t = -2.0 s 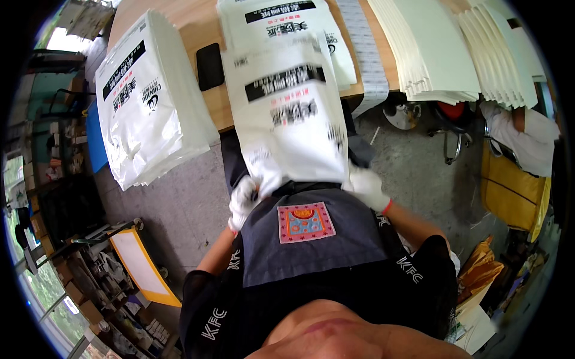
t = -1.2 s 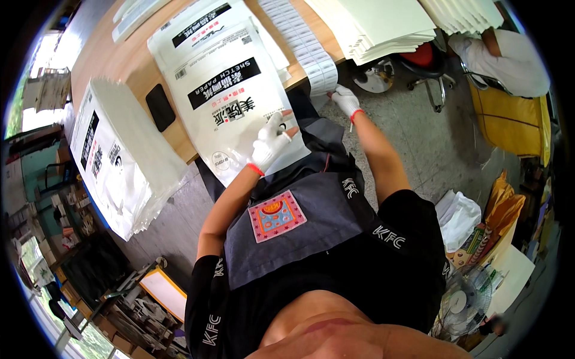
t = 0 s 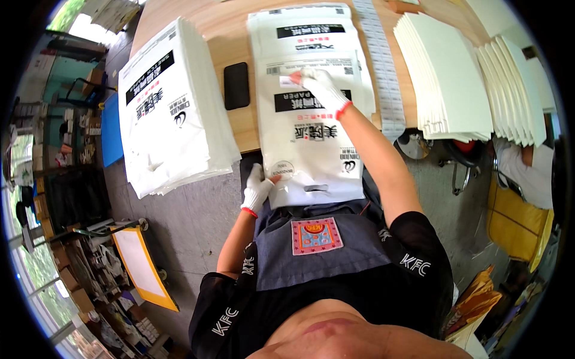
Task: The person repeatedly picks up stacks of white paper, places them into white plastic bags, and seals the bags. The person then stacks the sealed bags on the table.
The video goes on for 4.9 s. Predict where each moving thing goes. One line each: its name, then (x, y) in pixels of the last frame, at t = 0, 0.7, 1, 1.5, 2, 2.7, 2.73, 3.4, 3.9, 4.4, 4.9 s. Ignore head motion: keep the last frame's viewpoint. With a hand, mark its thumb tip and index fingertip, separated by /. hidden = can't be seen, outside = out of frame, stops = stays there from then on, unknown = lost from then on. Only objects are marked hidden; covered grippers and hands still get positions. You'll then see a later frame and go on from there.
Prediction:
white printed sketch paper bag: (310, 132) (310, 133) (304, 126) (141, 106) (161, 109) stops
white printed sketch paper bag: (310, 40) (310, 40) (310, 40) (310, 40) (310, 40) (310, 40) (310, 40) (310, 40) (310, 60) (318, 50) (310, 80)
bundle of white paper sheets: (451, 74) (451, 74) (451, 74) (451, 74) (451, 74) (443, 102) (438, 106) (415, 129) (345, 117) (359, 149) (341, 137)
left hand: (279, 177)/(271, 167) (288, 193)/(285, 186) (270, 170)/(269, 166) (118, 178)/(115, 171) (232, 179)/(233, 174) (416, 107)/(420, 115) (410, 112)/(413, 117) (390, 180)/(403, 142) (300, 60)/(306, 52) (361, 118)/(367, 112) (350, 120)/(359, 118)
right hand: (294, 80)/(292, 80) (297, 67)/(297, 62) (353, 162)/(349, 157) (206, 103)/(212, 107) (360, 119)/(360, 113) (433, 152)/(436, 147) (424, 163)/(429, 151) (411, 146)/(411, 137) (374, 153)/(380, 146) (369, 133)/(364, 138) (327, 132)/(332, 114)

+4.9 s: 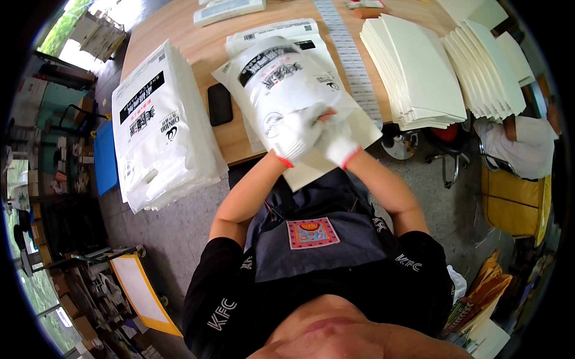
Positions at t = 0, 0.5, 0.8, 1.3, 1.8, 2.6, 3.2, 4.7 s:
white printed sketch paper bag: (283, 88) (294, 123) (298, 158) (287, 128) (289, 121) (294, 121) (286, 126) (146, 130)
bundle of white paper sheets: (319, 139) (304, 194) hidden hidden hidden hidden hidden hidden
long strip of sticker labels: (350, 61) (350, 61) (350, 61) (350, 61) (362, 93) (365, 99) (351, 60) (351, 60)
left hand: (322, 119)/(330, 115) (259, 196)/(256, 193) (273, 239)/(266, 242) (260, 215)/(257, 212) (338, 160)/(337, 150) (361, 153)/(364, 153) (270, 169)/(260, 159) (129, 183)/(121, 182)
right hand: (303, 134)/(306, 116) (344, 167)/(349, 155) (353, 217)/(357, 209) (355, 192)/(357, 192) (369, 148)/(368, 141) (379, 160)/(384, 156) (269, 84)/(271, 85) (180, 117)/(201, 122)

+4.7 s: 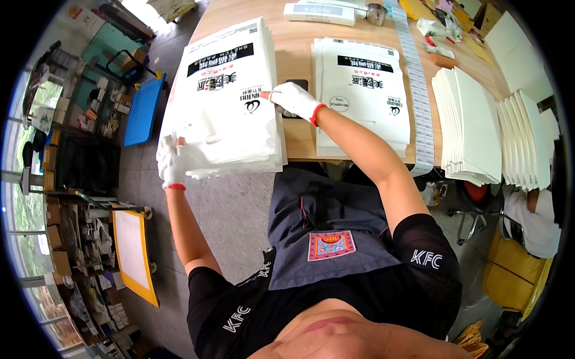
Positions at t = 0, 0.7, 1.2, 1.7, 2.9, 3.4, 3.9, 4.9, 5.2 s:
white printed sketch paper bag: (362, 90) (362, 90) (362, 90) (362, 90) (362, 90) (363, 102) (376, 92) (371, 121) (359, 139)
bundle of white paper sheets: (472, 124) (472, 124) (472, 124) (477, 129) (439, 156) (422, 162) (401, 160) (392, 181) (353, 209)
left hand: (178, 140)/(169, 136) (423, 287)/(421, 265) (436, 350)/(441, 358) (398, 158)/(398, 155) (413, 194)/(428, 161) (356, 132)/(354, 126) (370, 85)/(387, 81) (376, 172)/(374, 172) (315, 196)/(319, 189)
right hand: (262, 96)/(279, 108) (357, 166)/(355, 173) (387, 172)/(383, 174) (460, 155)/(470, 147) (431, 172)/(432, 166) (424, 190)/(426, 177) (411, 180)/(418, 176) (372, 193)/(382, 185) (395, 195)/(400, 191)

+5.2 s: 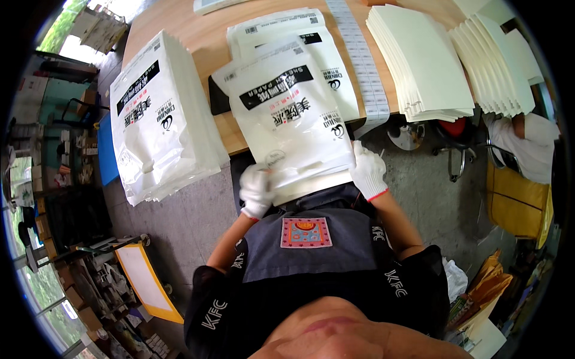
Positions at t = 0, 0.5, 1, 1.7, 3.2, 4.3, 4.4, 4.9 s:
white printed sketch paper bag: (289, 112) (298, 145) (298, 114) (298, 114) (296, 118) (204, 94) (140, 111) (143, 119)
long strip of sticker labels: (361, 58) (361, 58) (361, 58) (389, 89) (366, 48) stops
left hand: (270, 182)/(269, 174) (276, 219)/(272, 221) (272, 196)/(267, 198) (366, 141)/(363, 142) (281, 173)/(282, 169) (179, 166)/(178, 161) (115, 174)/(110, 163) (162, 193)/(163, 185)
right hand: (353, 156)/(357, 150) (357, 210)/(361, 206) (381, 142)/(384, 137) (384, 148)/(393, 145) (253, 71)/(259, 70) (287, 122)/(283, 120) (212, 104)/(215, 111) (273, 109)/(271, 110)

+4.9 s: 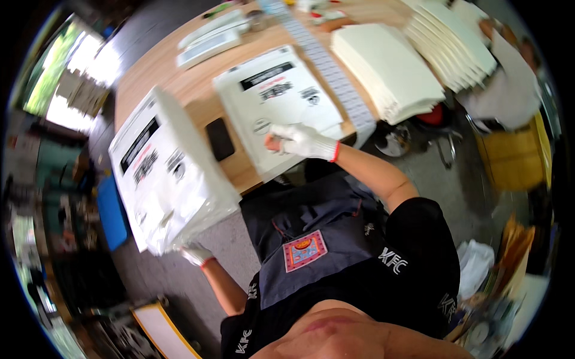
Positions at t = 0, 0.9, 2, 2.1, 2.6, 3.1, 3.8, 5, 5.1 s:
white printed sketch paper bag: (279, 101) (279, 101) (279, 106) (279, 102) (291, 90) (287, 115) (305, 174) (296, 141) (296, 141)
bundle of white paper sheets: (394, 67) (389, 108) (324, 129) (319, 134) (342, 161) (328, 161) hidden hidden hidden
long strip of sticker labels: (325, 70) (325, 70) (325, 70) (325, 70) (325, 70) (325, 70) (325, 70) (352, 106) (348, 100)
left hand: (176, 242)/(175, 235) (363, 113)/(369, 117) (274, 120)/(273, 119) (263, 105)/(263, 101) (326, 126)/(332, 122) (312, 144)/(313, 138) (291, 251)/(286, 257) (366, 163)/(367, 161) (368, 160)/(369, 160)
right hand: (275, 143)/(273, 144) (377, 159)/(377, 144) (358, 155)/(362, 143) (355, 158)/(360, 149) (341, 142)/(337, 143) (318, 165)/(317, 154) (367, 223)/(371, 213) (385, 157)/(388, 141) (382, 164)/(385, 156)

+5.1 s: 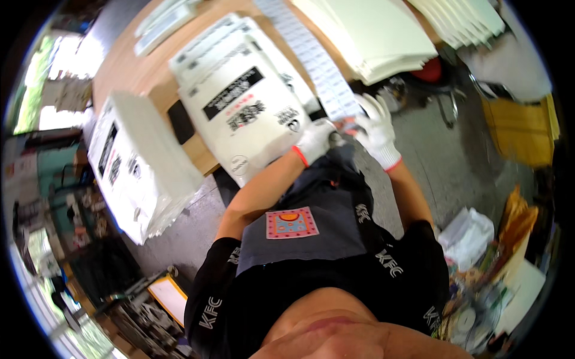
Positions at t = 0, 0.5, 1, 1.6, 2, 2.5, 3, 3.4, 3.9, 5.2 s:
white printed sketch paper bag: (247, 112) (243, 118) (251, 115) (233, 120) (213, 118) (115, 178) (116, 166) stops
white printed sketch paper bag: (220, 49) (220, 49) (220, 49) (220, 49) (220, 49) (220, 49) (220, 49) (220, 49) (220, 49) (230, 80)
bundle of white paper sheets: (377, 29) (377, 29) (377, 29) (377, 29) (377, 29) (377, 29) (377, 29) (370, 16) (342, 76) (294, 95)
long strip of sticker labels: (310, 58) (282, 27) stops
left hand: (339, 124)/(340, 123) (307, 139)/(308, 131) (255, 170)/(256, 167) (240, 172)/(244, 166) (206, 168)/(205, 165) (128, 221)/(125, 223) (221, 190)/(219, 184) (301, 104)/(305, 95) (313, 89)/(318, 82) (255, 106)/(253, 104)
right hand: (353, 130)/(356, 121) (315, 96)/(315, 90) (200, 88)/(204, 86) (232, 84)/(232, 73) (291, 130)/(285, 131) (144, 164)/(163, 161) (321, 76)/(331, 63) (372, 54)/(378, 48) (394, 93)/(394, 81) (336, 122)/(335, 108)

